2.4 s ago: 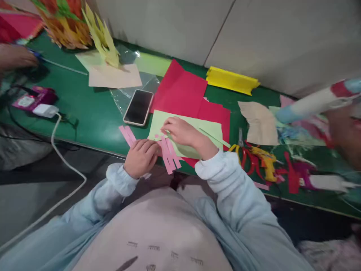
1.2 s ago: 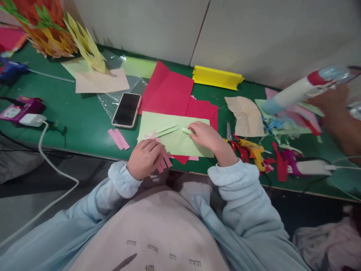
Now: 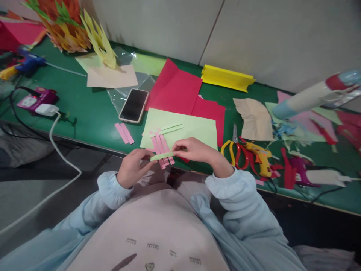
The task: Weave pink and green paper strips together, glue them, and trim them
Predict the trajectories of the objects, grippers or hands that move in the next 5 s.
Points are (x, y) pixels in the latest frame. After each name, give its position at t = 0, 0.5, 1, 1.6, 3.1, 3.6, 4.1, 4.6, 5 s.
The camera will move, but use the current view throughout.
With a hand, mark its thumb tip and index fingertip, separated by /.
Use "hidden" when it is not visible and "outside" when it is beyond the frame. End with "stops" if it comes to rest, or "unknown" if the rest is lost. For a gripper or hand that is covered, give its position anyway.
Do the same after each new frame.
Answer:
folded light green paper strip: (162, 157) (164, 158) (172, 164) (175, 162) (168, 164) stops
left hand: (155, 160)/(152, 157) (156, 164)/(153, 161) (164, 172)/(160, 163) (163, 165)/(161, 163) (158, 164)/(160, 162) (160, 164)/(160, 163) (160, 164)/(161, 162) (152, 160)/(162, 157) (159, 155)/(167, 157)
right hand: (175, 154)/(174, 155) (177, 154)/(176, 156) (177, 162)/(178, 166) (182, 160)/(181, 163) (169, 158)/(174, 161) (171, 161)/(174, 164) (174, 162)/(174, 166) (174, 159)/(172, 163) (174, 160)/(172, 163)

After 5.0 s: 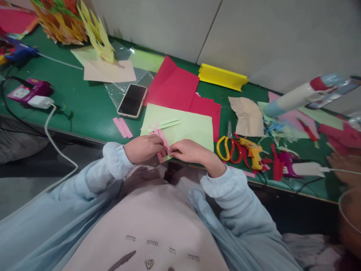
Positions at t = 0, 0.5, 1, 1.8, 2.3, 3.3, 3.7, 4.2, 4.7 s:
left hand: (158, 149)/(165, 152) (158, 151)/(164, 151) (160, 160)/(164, 157) (165, 157)/(165, 154) (165, 157)/(165, 154) (164, 156)/(165, 154) (165, 156)/(165, 154) (161, 153)/(164, 154) (158, 152)/(164, 153)

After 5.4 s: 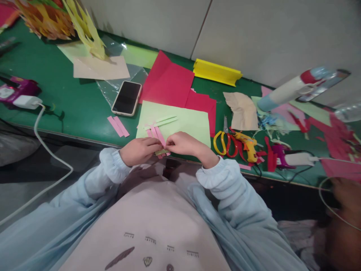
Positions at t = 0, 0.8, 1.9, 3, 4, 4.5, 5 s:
folded light green paper strip: (161, 152) (170, 151) (166, 154) (168, 156) stops
left hand: (154, 149)/(161, 149) (160, 157)/(164, 152) (158, 158)/(163, 152) (158, 155)/(163, 155) (155, 153)/(162, 154) (155, 153)/(163, 153) (158, 153)/(163, 153)
right hand: (167, 147)/(169, 152) (170, 154)/(170, 148) (168, 151)/(170, 150) (169, 151)/(171, 153) (173, 154)/(170, 156) stops

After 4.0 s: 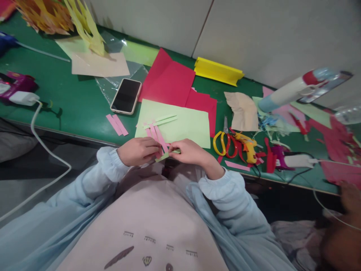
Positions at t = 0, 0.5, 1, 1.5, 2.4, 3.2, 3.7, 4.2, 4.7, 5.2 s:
left hand: (154, 153)/(161, 154) (154, 152)/(162, 152) (157, 152)/(162, 152) (156, 148)/(159, 151) (156, 148)/(158, 152) (160, 160)/(161, 154) (162, 158)/(162, 152) (156, 151)/(162, 150) (151, 148)/(161, 149) (155, 156)/(159, 152)
right hand: (172, 154)/(168, 156) (171, 154)/(170, 157) (171, 153)/(170, 157) (171, 154)/(171, 157) (174, 155)/(174, 159) (177, 154)/(178, 157) (177, 155)/(178, 159) (175, 157)/(176, 160) (170, 159)/(171, 163) (169, 160)/(169, 165)

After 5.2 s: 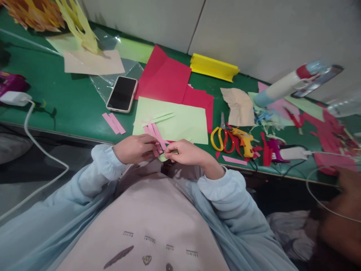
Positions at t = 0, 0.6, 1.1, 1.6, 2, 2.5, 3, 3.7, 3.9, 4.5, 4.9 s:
folded light green paper strip: (164, 157) (160, 156) (160, 153) (158, 153) (157, 149) (161, 151) (162, 150) (168, 149) stops
left hand: (154, 154)/(157, 150) (156, 152)/(157, 149) (153, 149)/(157, 150) (155, 158)/(155, 151) (157, 153)/(158, 147) (155, 152)/(159, 146) (150, 147)/(157, 147) (158, 153)/(156, 149) stops
right hand: (167, 157)/(168, 162) (166, 152)/(168, 157) (166, 147)/(167, 154) (162, 148)/(163, 152) (163, 145)/(162, 147) (164, 145)/(162, 148) (163, 145)/(162, 147) (168, 150)/(169, 142) (167, 159)/(169, 155) (173, 153)/(171, 155) (173, 150)/(170, 152)

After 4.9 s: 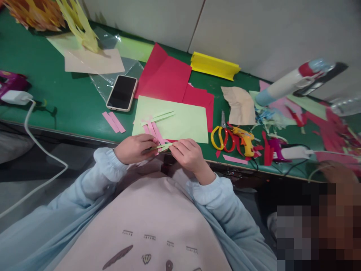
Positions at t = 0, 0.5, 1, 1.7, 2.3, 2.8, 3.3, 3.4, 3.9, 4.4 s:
left hand: (157, 151)/(157, 148) (156, 150)/(157, 148) (155, 149)/(156, 148) (157, 151)/(157, 148) (158, 152)/(156, 147) (157, 152)/(157, 148) (153, 153)/(156, 150) (149, 149)/(156, 149) (154, 147)/(157, 147) (153, 147)/(156, 149)
right hand: (173, 149)/(170, 151) (169, 152)/(168, 154) (164, 155)/(167, 149) (166, 149)/(165, 149) (167, 148)/(164, 151) (163, 157)/(164, 152) (169, 152)/(169, 154) (170, 153)/(169, 154) (173, 153)/(171, 154) (178, 156)/(174, 158)

